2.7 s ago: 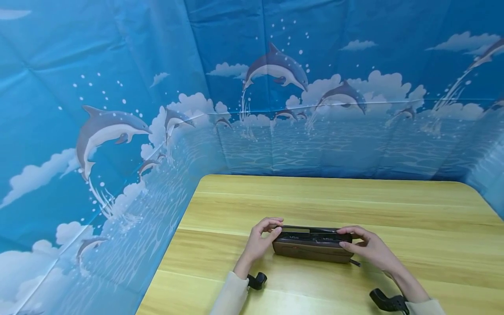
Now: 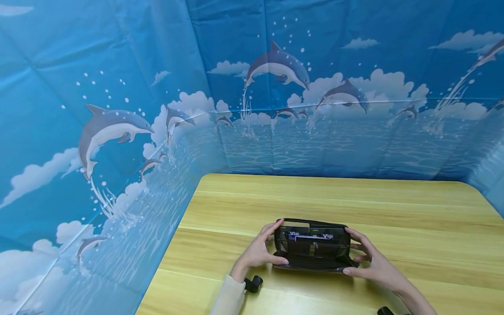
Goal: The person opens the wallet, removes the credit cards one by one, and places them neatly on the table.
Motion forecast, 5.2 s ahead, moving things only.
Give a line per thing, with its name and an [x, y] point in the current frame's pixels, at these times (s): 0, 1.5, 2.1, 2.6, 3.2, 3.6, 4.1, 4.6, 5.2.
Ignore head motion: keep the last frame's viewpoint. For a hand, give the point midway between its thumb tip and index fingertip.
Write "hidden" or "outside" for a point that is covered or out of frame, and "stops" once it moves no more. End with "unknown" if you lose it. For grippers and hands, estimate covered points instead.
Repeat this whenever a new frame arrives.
right hand: [353, 247] [354, 251] [352, 249] [352, 244] [313, 233] stops

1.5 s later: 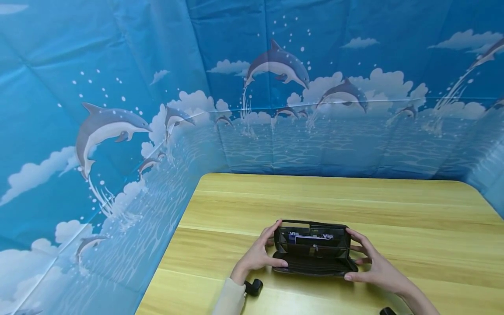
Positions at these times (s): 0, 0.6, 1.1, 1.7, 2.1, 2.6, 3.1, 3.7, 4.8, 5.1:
right hand: [354, 250] [352, 248] [352, 243] [313, 232] stops

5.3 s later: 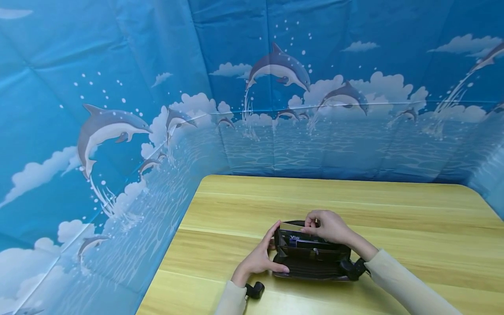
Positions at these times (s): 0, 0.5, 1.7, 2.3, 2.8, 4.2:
gold card with magnetic stripe: [294, 227] [295, 228] [295, 225] [295, 223] [301, 221] [332, 212]
right hand: [313, 231] [315, 232] [315, 227] [315, 224] [318, 217] [350, 207]

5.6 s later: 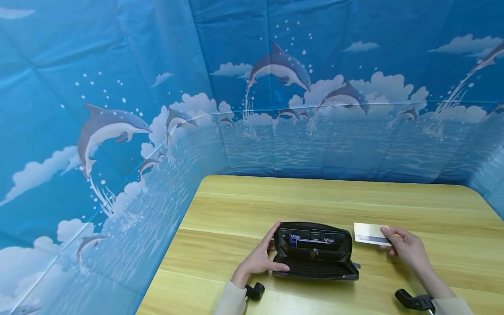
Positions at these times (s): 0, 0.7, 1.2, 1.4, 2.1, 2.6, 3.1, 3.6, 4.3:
gold card with magnetic stripe: [372, 234] [374, 241] stops
right hand: [390, 229] [393, 235] [393, 239] [394, 242] [398, 244] stops

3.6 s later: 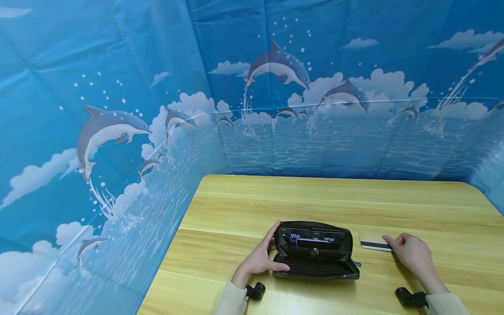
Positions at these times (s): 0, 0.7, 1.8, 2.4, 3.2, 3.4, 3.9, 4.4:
right hand: [398, 240] [399, 241] [400, 239] [394, 235] [336, 235] [336, 234] stops

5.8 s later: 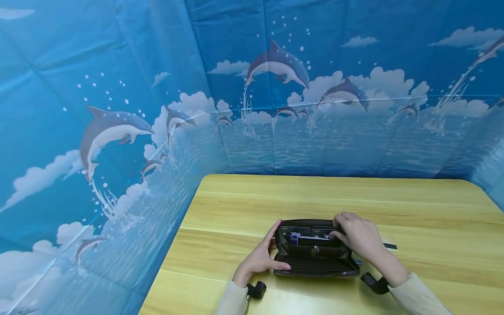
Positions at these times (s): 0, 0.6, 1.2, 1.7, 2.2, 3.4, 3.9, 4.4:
black card: [325, 231] [325, 233] [326, 234] [327, 233] [327, 233] [331, 231] [332, 228] [335, 227]

